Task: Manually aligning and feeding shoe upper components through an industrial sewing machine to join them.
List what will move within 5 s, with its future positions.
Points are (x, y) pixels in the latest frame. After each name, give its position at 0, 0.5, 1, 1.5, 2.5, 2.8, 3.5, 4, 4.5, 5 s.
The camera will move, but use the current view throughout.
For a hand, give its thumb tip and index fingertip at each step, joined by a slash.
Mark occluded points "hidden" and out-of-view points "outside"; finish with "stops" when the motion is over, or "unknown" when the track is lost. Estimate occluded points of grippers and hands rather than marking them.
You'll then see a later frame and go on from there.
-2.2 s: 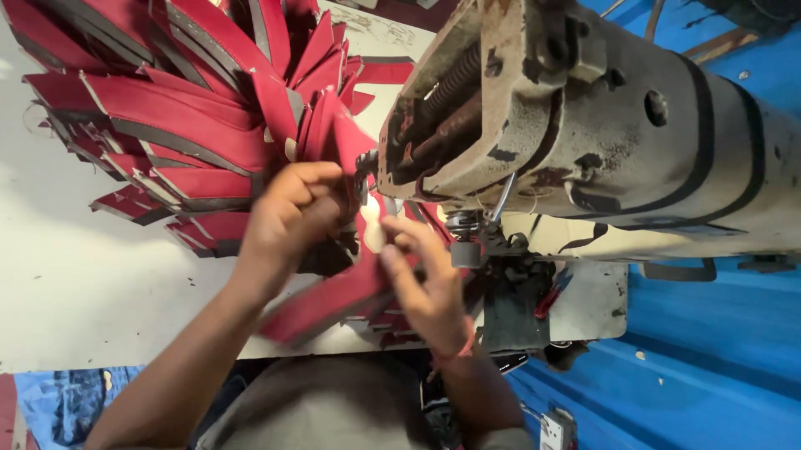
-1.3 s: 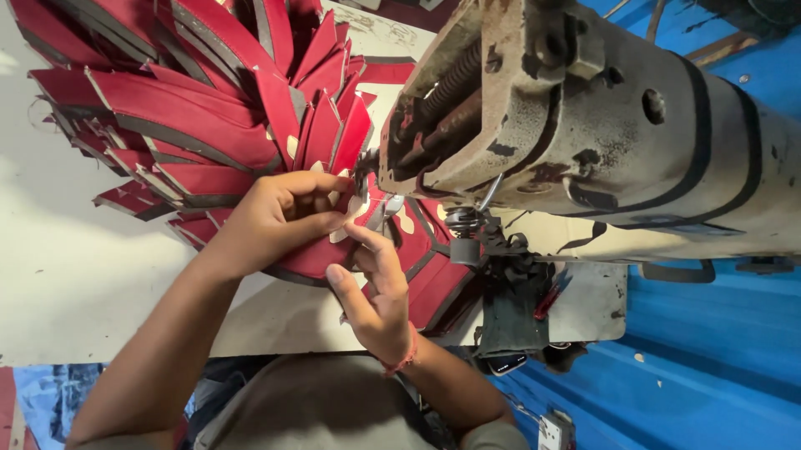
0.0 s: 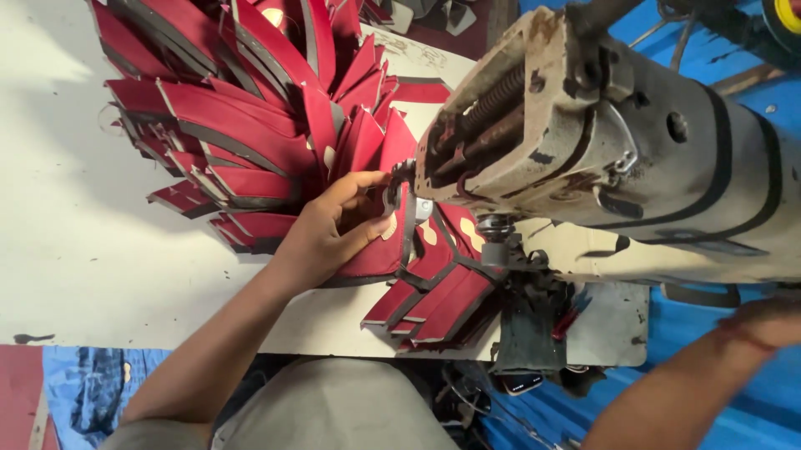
red shoe upper with grey trim and cream patch: (382, 240) (381, 232) (334, 162) (322, 146) stops
red shoe upper with grey trim and cream patch: (432, 252) (432, 252) (432, 252) (450, 256) (378, 247) (370, 242) (372, 237) (390, 234) (371, 220) (383, 207)
left hand: (386, 224)/(389, 178) (371, 209)/(373, 164) (327, 165)/(325, 163) (412, 296)/(411, 270) (366, 243)/(373, 206) (360, 231)/(374, 199) (366, 233)/(372, 202) (379, 226)/(371, 194) (363, 198)/(379, 169) (368, 204)/(359, 175)

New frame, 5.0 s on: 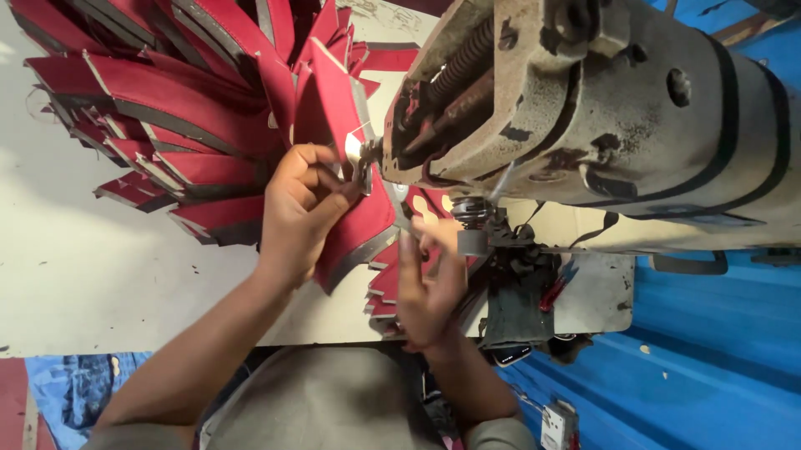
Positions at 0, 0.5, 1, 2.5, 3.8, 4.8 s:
red shoe upper with grey trim and cream patch: (363, 200) (376, 190) (386, 199) (362, 193) (370, 183) (353, 233)
left hand: (352, 192)/(341, 162) (323, 167)/(316, 134) (313, 165)/(334, 163) (351, 190)/(357, 165) (362, 229)/(342, 176) (321, 236)/(340, 184)
right hand: (401, 240)/(412, 225) (357, 262)/(358, 234) (428, 235)/(436, 215) (344, 271)/(371, 223) (383, 253)/(391, 218) (346, 252)/(367, 218)

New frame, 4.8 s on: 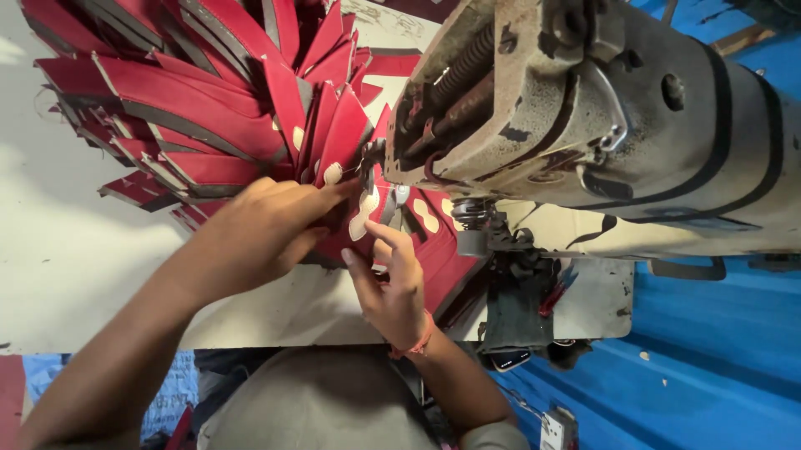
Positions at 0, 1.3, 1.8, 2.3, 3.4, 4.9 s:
red shoe upper with grey trim and cream patch: (354, 235) (370, 212) (361, 156) (324, 150) (289, 135) (289, 135)
red shoe upper with grey trim and cream patch: (434, 238) (434, 238) (434, 238) (434, 238) (392, 249) (342, 238)
left hand: (322, 237)/(342, 186) (368, 199)/(367, 138) (347, 162)/(359, 130) (316, 157)/(329, 129) (344, 208)/(341, 173) (340, 212)/(356, 188)

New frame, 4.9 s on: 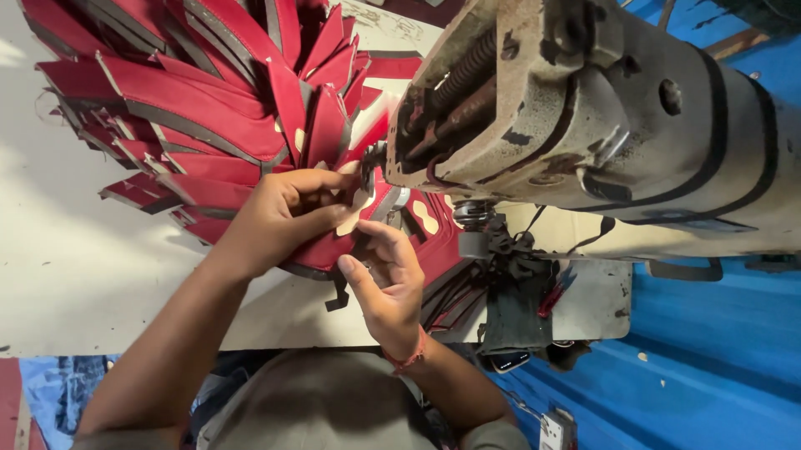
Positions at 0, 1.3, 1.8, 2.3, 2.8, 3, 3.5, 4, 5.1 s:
red shoe upper with grey trim and cream patch: (340, 238) (350, 219) (365, 207) (375, 197) (380, 190) (388, 199) (368, 199) (367, 192) (358, 172)
left hand: (339, 211)/(354, 187) (346, 198)/(361, 167) (351, 193)/(344, 165) (324, 178)/(323, 151) (273, 105)/(315, 127) (316, 146)/(348, 159) (340, 206)/(349, 185) (356, 211)/(346, 194) (338, 186)/(328, 169)
right hand: (346, 262)/(359, 225) (360, 251)/(371, 225) (393, 240)/(399, 219) (378, 253)/(384, 228) (407, 231)/(404, 209) (425, 219)/(426, 201) (325, 279)/(324, 246) (386, 273)/(396, 231) (397, 243)/(394, 205)

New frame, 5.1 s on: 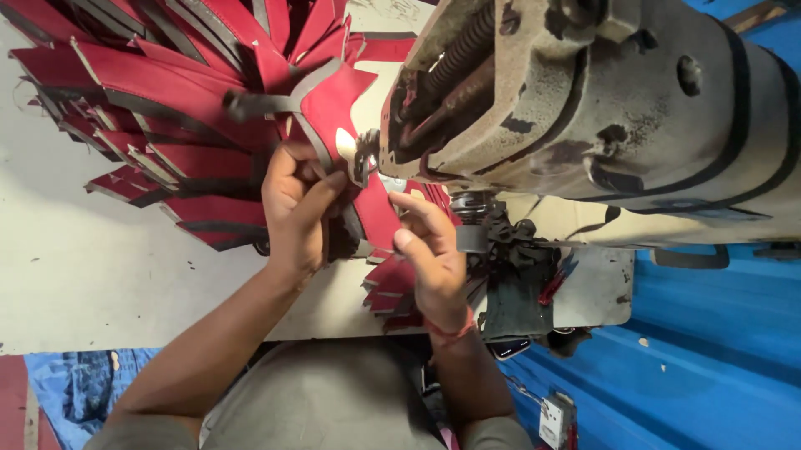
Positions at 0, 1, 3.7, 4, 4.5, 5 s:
red shoe upper with grey trim and cream patch: (357, 162) (376, 182) (308, 141) (278, 130) stops
red shoe upper with grey trim and cream patch: (432, 200) (432, 200) (432, 200) (443, 223) (450, 235) (394, 218)
left hand: (337, 177)/(326, 160) (318, 156)/(343, 131) (297, 149)/(289, 130) (354, 233)/(354, 223) (380, 266)/(384, 221) (320, 169)/(327, 164)
right hand: (398, 235)/(394, 196) (413, 200)/(413, 175) unknown

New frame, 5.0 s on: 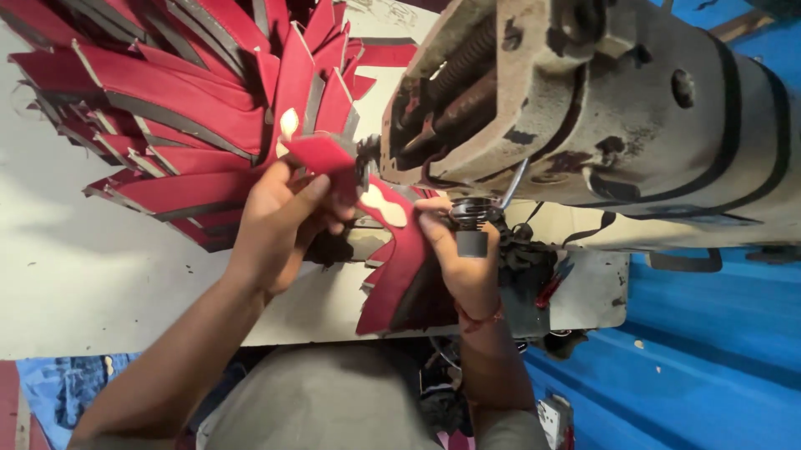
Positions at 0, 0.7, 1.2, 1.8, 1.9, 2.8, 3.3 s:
red shoe upper with grey trim and cream patch: (398, 229) (390, 240) (338, 248) (330, 235) (331, 235) (351, 222) (356, 201)
left hand: (320, 177)/(327, 172) (343, 220)/(339, 198) (338, 230)/(347, 184) (324, 211)/(340, 180) (328, 216)/(343, 184) (342, 196)/(350, 164) (342, 194)/(346, 165)
right hand: (418, 226)/(416, 210) (420, 235)/(415, 222) (355, 260)/(352, 241) (330, 262)/(339, 228) (335, 265)/(344, 232) (364, 253)/(372, 222) (388, 231)/(390, 205)

